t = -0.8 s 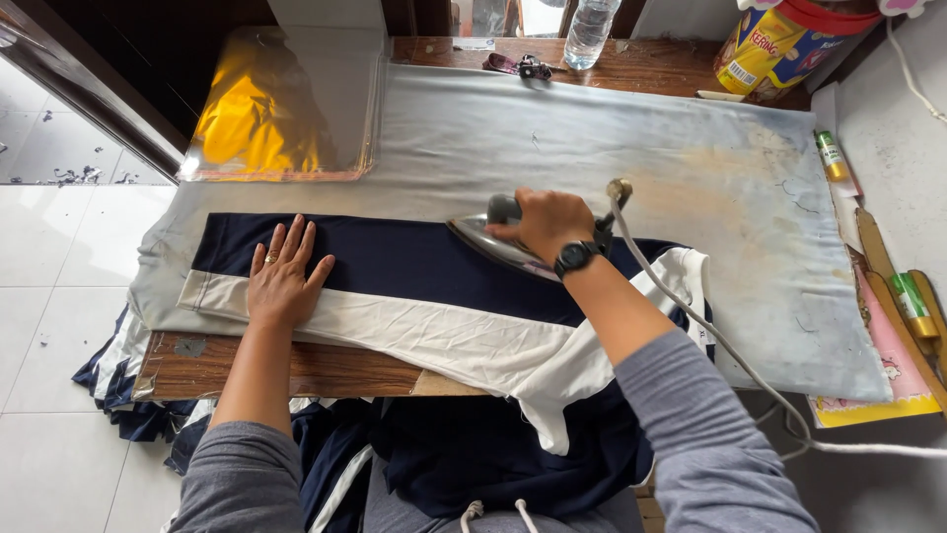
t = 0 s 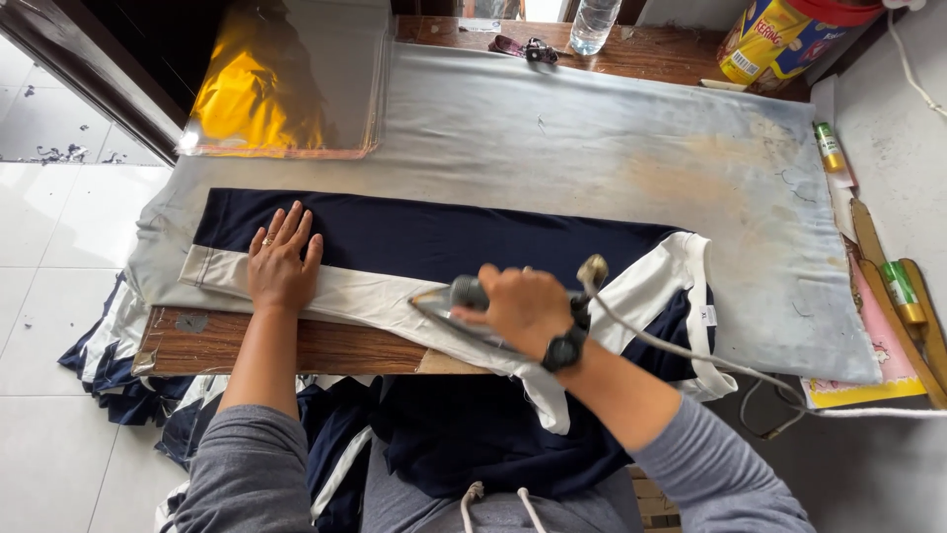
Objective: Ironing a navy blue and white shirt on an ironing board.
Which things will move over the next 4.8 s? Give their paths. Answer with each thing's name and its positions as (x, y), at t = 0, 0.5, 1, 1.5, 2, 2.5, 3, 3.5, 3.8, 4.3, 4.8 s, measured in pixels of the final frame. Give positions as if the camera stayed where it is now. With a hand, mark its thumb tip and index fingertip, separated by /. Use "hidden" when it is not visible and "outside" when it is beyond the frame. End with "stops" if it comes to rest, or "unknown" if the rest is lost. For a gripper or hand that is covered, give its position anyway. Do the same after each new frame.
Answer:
grey clothes iron: (485, 318) (460, 326) (508, 316) (582, 272) (525, 277) (407, 236) (375, 264) (534, 246) (666, 190) (767, 190) (767, 190)
left hand: (319, 240)/(309, 214) (304, 240)/(303, 219) (298, 245)/(298, 225) (300, 247)/(300, 227) (248, 263)/(235, 235) (244, 263)/(231, 236) (239, 262)/(226, 235) (234, 263)/(219, 233) (231, 259)/(212, 234) (517, 216)/(516, 183) (606, 218)/(600, 217)
right hand: (455, 321)/(494, 294) (429, 327)/(469, 303) (476, 313)/(520, 290) (562, 283)/(588, 243) (503, 295)/(520, 251) (374, 242)/(409, 213) (351, 268)/(374, 237) (510, 258)/(532, 220) (636, 195)/(673, 172) (736, 220)/(777, 193) (662, 392)/(672, 371)

